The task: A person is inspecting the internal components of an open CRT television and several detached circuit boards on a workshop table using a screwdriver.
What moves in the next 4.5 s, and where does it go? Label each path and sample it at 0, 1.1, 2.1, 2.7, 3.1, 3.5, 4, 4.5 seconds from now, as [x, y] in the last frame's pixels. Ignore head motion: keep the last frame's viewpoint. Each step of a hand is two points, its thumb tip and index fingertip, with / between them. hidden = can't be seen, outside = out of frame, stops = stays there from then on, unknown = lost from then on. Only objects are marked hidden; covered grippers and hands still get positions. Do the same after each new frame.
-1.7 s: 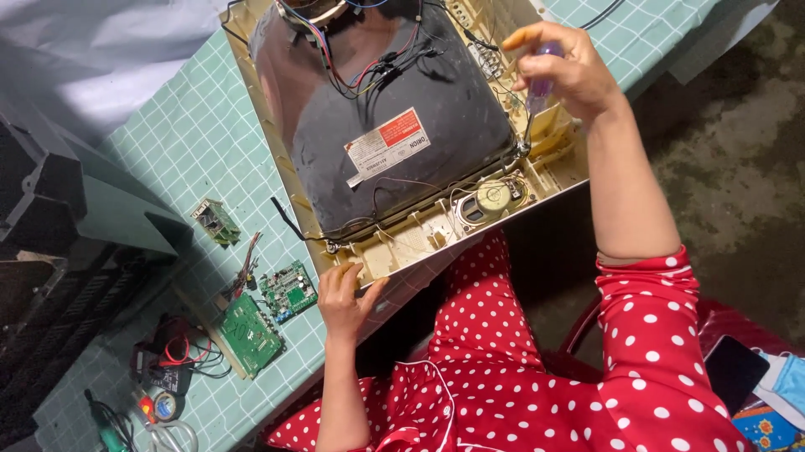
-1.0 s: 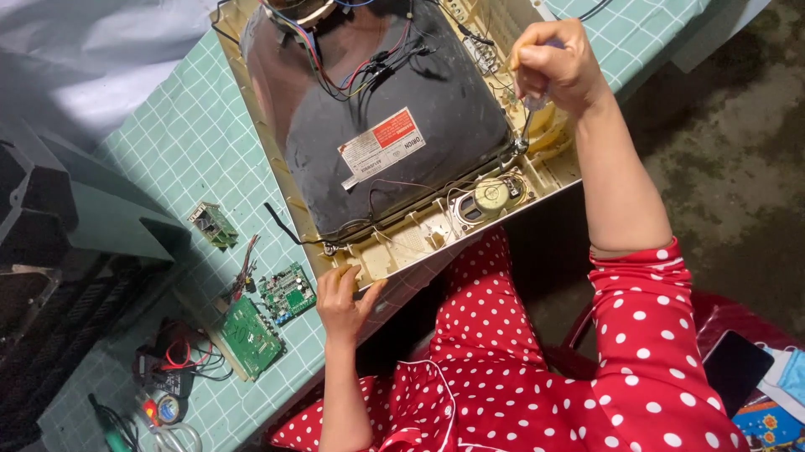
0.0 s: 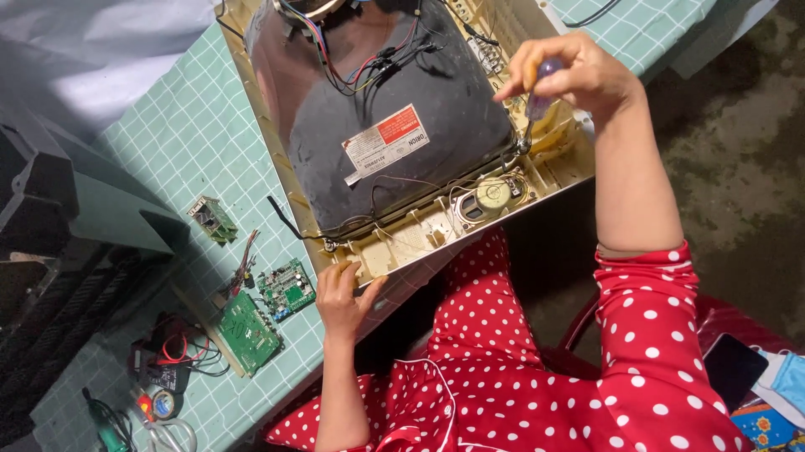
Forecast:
right hand: [537, 90]/[527, 90] [524, 49]/[515, 52] [524, 97]/[527, 99] [518, 65]/[521, 83] [547, 44]/[549, 72] [520, 54]/[520, 63] [512, 98]/[516, 100] [519, 75]/[525, 96]

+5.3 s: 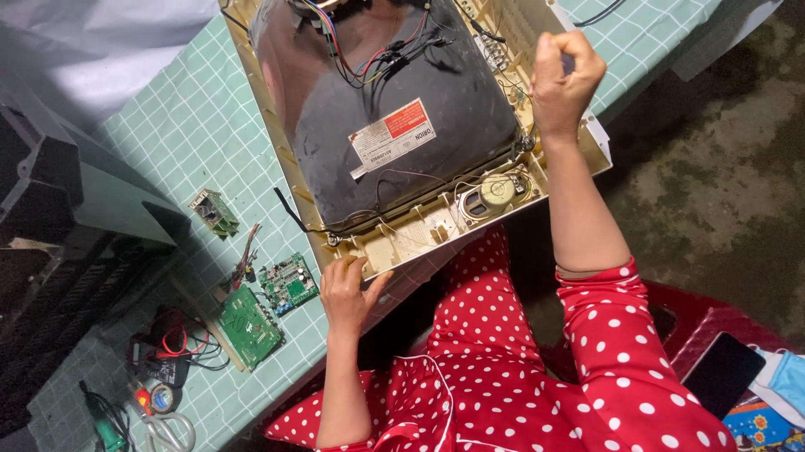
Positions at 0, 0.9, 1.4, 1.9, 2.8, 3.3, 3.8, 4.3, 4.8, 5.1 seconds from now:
purple-handled screwdriver: [551, 93] [532, 106] [542, 106] [559, 95] [543, 94] [546, 100] [551, 93] [552, 97] [540, 113] [535, 113]
left hand: [388, 274]/[364, 261] [388, 272]/[364, 260] [389, 274]/[363, 262] [388, 274]/[362, 262] [387, 274]/[363, 261] [387, 273]/[364, 263] [434, 255]/[410, 232] [569, 68]/[532, 70] [571, 68]/[528, 88] [566, 70]/[522, 85]
right hand: [545, 36]/[540, 67] [505, 90]/[508, 107] [525, 59]/[532, 84] [565, 33]/[559, 64] [531, 81]/[534, 80] [537, 47]/[536, 69] [534, 52]/[544, 60] [545, 88]/[550, 71] [553, 72]/[559, 50] [528, 84]/[534, 64]

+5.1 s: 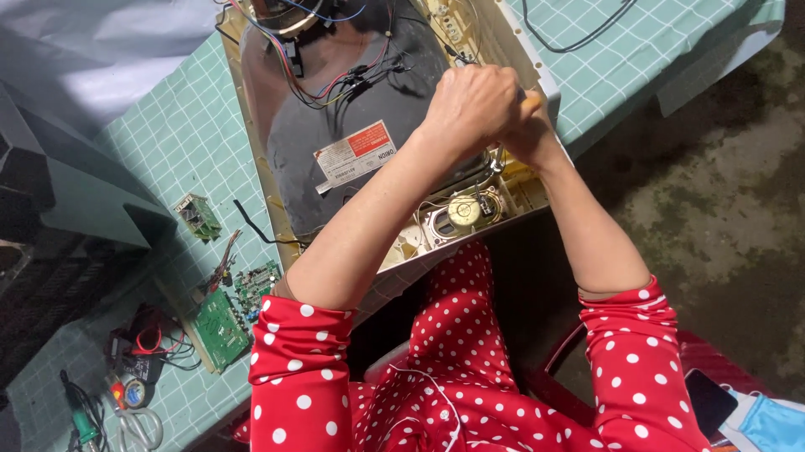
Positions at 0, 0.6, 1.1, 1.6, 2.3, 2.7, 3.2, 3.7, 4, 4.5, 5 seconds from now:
purple-handled screwdriver: [506, 133] [514, 112] [506, 127] [507, 126] [508, 124] [506, 127] stops
left hand: [537, 92]/[495, 105] [542, 100]/[493, 121] [538, 81]/[492, 104] [543, 102]/[496, 99] [526, 70]/[495, 95] [530, 85]/[507, 86] [530, 78]/[501, 101] [535, 84]/[519, 84] [563, 98]/[502, 102] [515, 69]/[496, 88] [531, 97]/[507, 106]
right hand: [497, 105]/[503, 85] [482, 112]/[489, 94] [502, 88]/[511, 71] [468, 117]/[475, 103] [500, 80]/[509, 68] [470, 106]/[479, 94] [525, 59]/[535, 48] [485, 96]/[493, 89] [482, 88]/[490, 82] [499, 70]/[507, 66] [487, 93]/[495, 92]

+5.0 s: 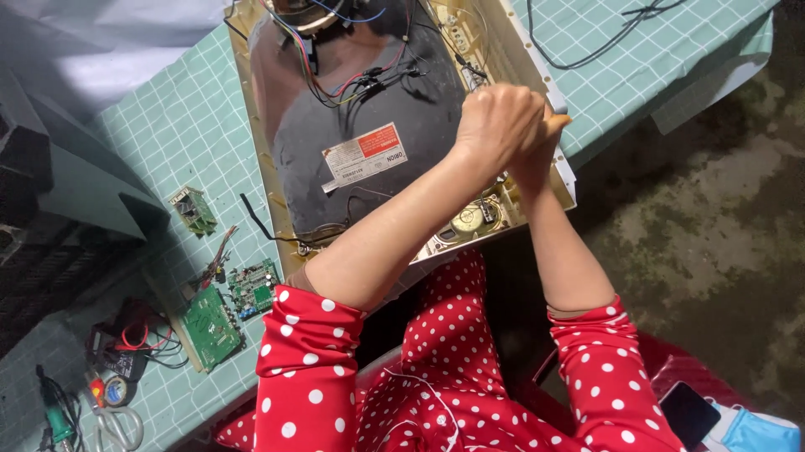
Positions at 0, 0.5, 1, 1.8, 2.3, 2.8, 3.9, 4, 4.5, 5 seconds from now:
purple-handled screwdriver: [509, 145] [509, 145] hidden hidden [504, 155] hidden hidden hidden [504, 163] [504, 160]
left hand: [538, 115]/[514, 122] [532, 101]/[502, 121] [549, 101]/[510, 125] [561, 120]/[529, 104] [530, 98]/[507, 120] [550, 111]/[526, 110] [554, 126]/[513, 113] [545, 118]/[504, 117] [523, 114]/[511, 119] [530, 121]/[514, 99]
right hand: [496, 109]/[504, 108] [522, 82]/[529, 82] [498, 103]/[505, 106] [499, 108]/[505, 113] [545, 66]/[550, 73] [504, 100]/[507, 109] [505, 104]/[506, 116] [507, 105]/[503, 118] [560, 67]/[550, 79] [507, 105]/[502, 113]

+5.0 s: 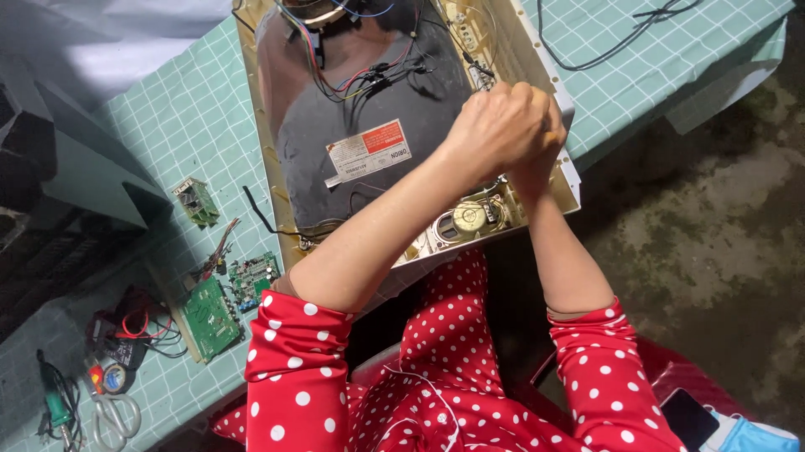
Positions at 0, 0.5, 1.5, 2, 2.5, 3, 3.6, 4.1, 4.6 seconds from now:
purple-handled screwdriver: [512, 162] [512, 159] hidden hidden [508, 161] [507, 161] [507, 161] [515, 151] [522, 140]
left hand: [539, 124]/[523, 101] [531, 114]/[511, 113] [544, 122]/[522, 127] [527, 116]/[520, 117] [525, 118]/[509, 126] [541, 104]/[513, 117] [545, 107]/[519, 107] [533, 107]/[520, 107] [484, 196]/[490, 173]
right hand: [517, 106]/[511, 114] [562, 63]/[554, 71] [571, 72]/[566, 73] [514, 109]/[513, 107] [541, 91]/[539, 87] [514, 101]/[515, 94] [527, 107]/[528, 96] [500, 111]/[504, 98] [496, 114]/[500, 106]

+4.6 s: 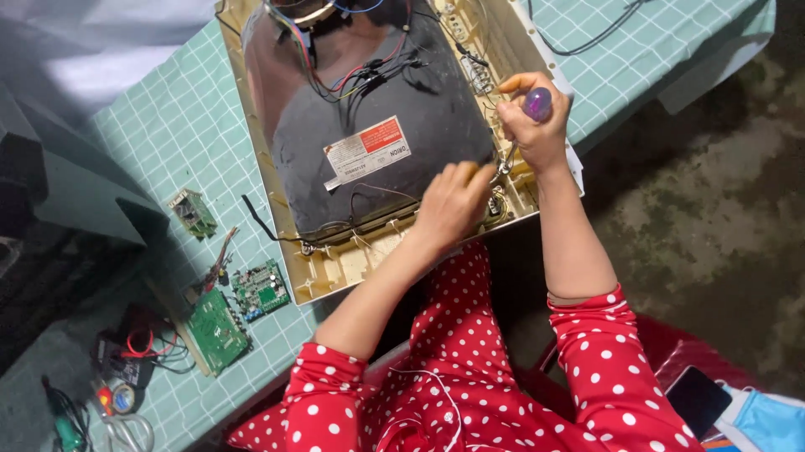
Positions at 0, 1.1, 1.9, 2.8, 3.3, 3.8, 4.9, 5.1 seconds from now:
purple-handled screwdriver: [526, 128] [530, 131] [516, 135] [514, 152] [517, 136] [519, 140] [517, 129] [523, 128]
left hand: [488, 187]/[494, 163] [506, 205]/[495, 194] [524, 164]/[512, 152] [521, 164]/[514, 157] [490, 164]/[498, 133] [530, 156]/[518, 145] [519, 167]/[510, 125] [532, 151]/[516, 133]
right hand: [497, 103]/[500, 95] [503, 108]/[508, 97] [486, 120]/[491, 109] [506, 146]/[500, 156] [512, 73]/[520, 111] [508, 109]/[506, 117] [517, 66]/[510, 83] [508, 80]/[509, 96]

